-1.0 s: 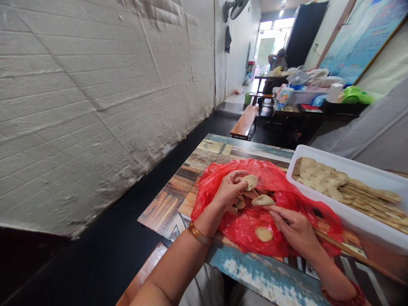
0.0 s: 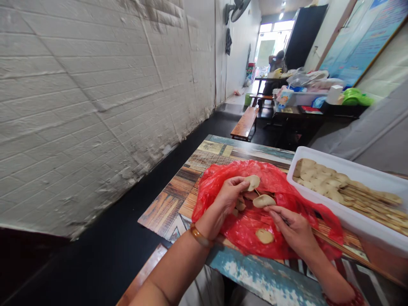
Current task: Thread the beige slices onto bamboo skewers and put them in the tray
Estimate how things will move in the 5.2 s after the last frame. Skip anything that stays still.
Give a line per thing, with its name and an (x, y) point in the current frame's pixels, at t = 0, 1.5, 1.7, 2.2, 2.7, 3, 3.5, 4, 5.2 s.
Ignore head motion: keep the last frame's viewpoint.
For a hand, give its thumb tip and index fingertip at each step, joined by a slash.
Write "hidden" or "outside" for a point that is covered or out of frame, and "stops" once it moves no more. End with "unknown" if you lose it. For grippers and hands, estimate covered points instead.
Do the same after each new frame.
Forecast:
bamboo skewer with beige slices: (263, 201) (261, 202) (259, 199) (257, 197) (259, 194) (273, 187) (276, 185) (278, 185) (258, 199)
round beige slice: (252, 183) (253, 182) (249, 180) (249, 181) (254, 181) (266, 174) (270, 172) (272, 172) (250, 188)
left hand: (251, 182)/(252, 184) (256, 182)/(260, 186) (252, 180)/(255, 183) (252, 180)/(256, 185) (253, 179)/(255, 180) (250, 181)/(251, 182) (251, 191)/(253, 187) (245, 179)/(244, 185) (241, 173)/(239, 168)
right hand: (272, 213)/(265, 212) (268, 211)/(263, 217) (266, 212)/(262, 215) (267, 212)/(264, 219) (269, 210)/(266, 217) (280, 202)/(275, 207) (284, 201)/(277, 205) (286, 201)/(280, 206) (269, 215)/(264, 220)

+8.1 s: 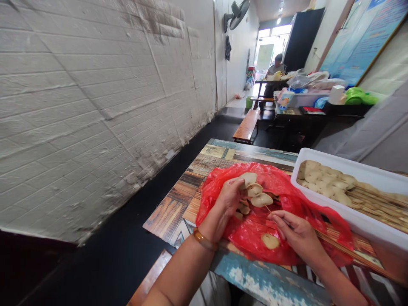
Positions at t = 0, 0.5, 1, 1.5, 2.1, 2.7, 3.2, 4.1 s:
left hand: (248, 180)/(249, 183) (249, 181)/(252, 184) (247, 182)/(249, 186) (250, 182)/(252, 187) (251, 182)/(252, 187) (250, 182)/(252, 186) (252, 183)/(252, 188) (260, 188)/(257, 188)

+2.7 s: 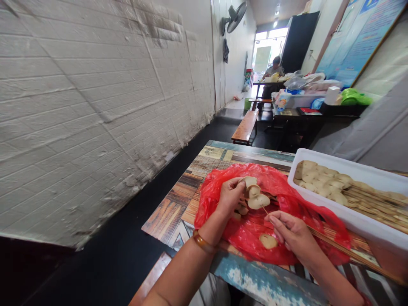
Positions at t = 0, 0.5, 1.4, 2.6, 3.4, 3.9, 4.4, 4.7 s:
bamboo skewer with beige slices: (260, 202) (261, 201) (264, 198) (254, 198) (253, 197) (256, 199) (261, 202) (267, 198)
oval beige slice: (250, 182) (252, 181) (250, 178) (242, 179) (244, 179) (248, 182) (253, 184) (255, 180)
left hand: (248, 183)/(250, 186) (249, 183)/(250, 189) (257, 188)/(254, 189) (249, 180)/(255, 180) (244, 178)/(251, 178) (250, 181)/(256, 179) (254, 183)/(261, 181) (264, 194)/(266, 190)

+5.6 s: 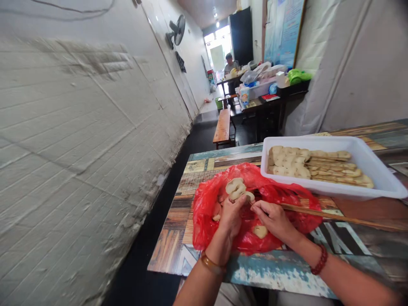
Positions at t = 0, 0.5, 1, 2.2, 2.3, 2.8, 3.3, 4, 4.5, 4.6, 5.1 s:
bamboo skewer with beige slices: (247, 197) (256, 232) (261, 244) (277, 237) (277, 236) (273, 242) (269, 245) stops
round beige slice: (239, 191) (248, 219) (253, 230) (270, 226) (269, 225) (264, 234) (260, 236) stops
oval beige slice: (234, 184) (238, 211) (243, 223) (266, 214) (265, 213) (258, 223) (254, 227) stops
small beige slice: hidden hidden hidden hidden hidden (239, 209) (238, 214) (237, 216) stops
left hand: (247, 196)/(244, 188) (243, 221)/(241, 207) (249, 233)/(248, 218) (228, 202)/(227, 203) (228, 202)/(226, 203) (239, 215)/(239, 208) (238, 223)/(238, 214) (234, 222)/(236, 213) (232, 224)/(237, 217) (233, 223)/(237, 216) (236, 223)/(236, 216)
right hand: (255, 208)/(253, 215) (266, 243)/(266, 250) (269, 259)/(269, 264) (285, 252)/(285, 260) (284, 251)/(284, 258) (283, 258)/(278, 258) (280, 264)/(276, 260) (281, 264)/(278, 259) (279, 261)/(276, 257) stops

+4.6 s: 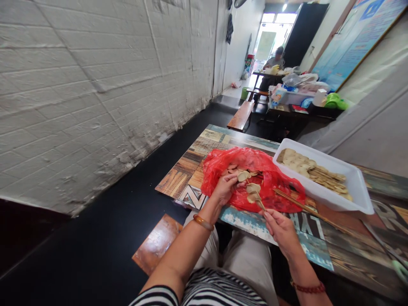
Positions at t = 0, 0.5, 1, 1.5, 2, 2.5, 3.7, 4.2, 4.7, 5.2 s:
left hand: (240, 178)/(243, 177) (241, 180)/(241, 177) (241, 178)/(239, 178) (247, 174)/(240, 175) (243, 175)/(242, 173) (247, 177)/(245, 174) (247, 173)/(245, 171) stops

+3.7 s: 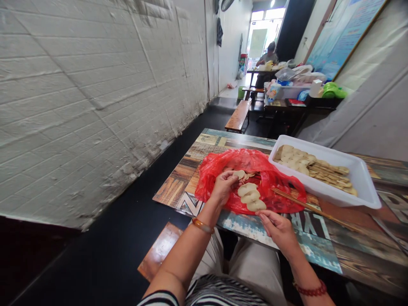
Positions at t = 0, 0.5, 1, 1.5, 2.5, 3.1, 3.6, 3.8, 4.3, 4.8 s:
left hand: (240, 177)/(240, 175) (239, 175)/(238, 173) (241, 177)/(241, 176) (241, 176)/(241, 175) (240, 177)/(238, 177) (240, 178)/(239, 178) (241, 178)/(240, 178) (242, 178)/(240, 178) (243, 179)/(241, 181) (244, 175)/(248, 176)

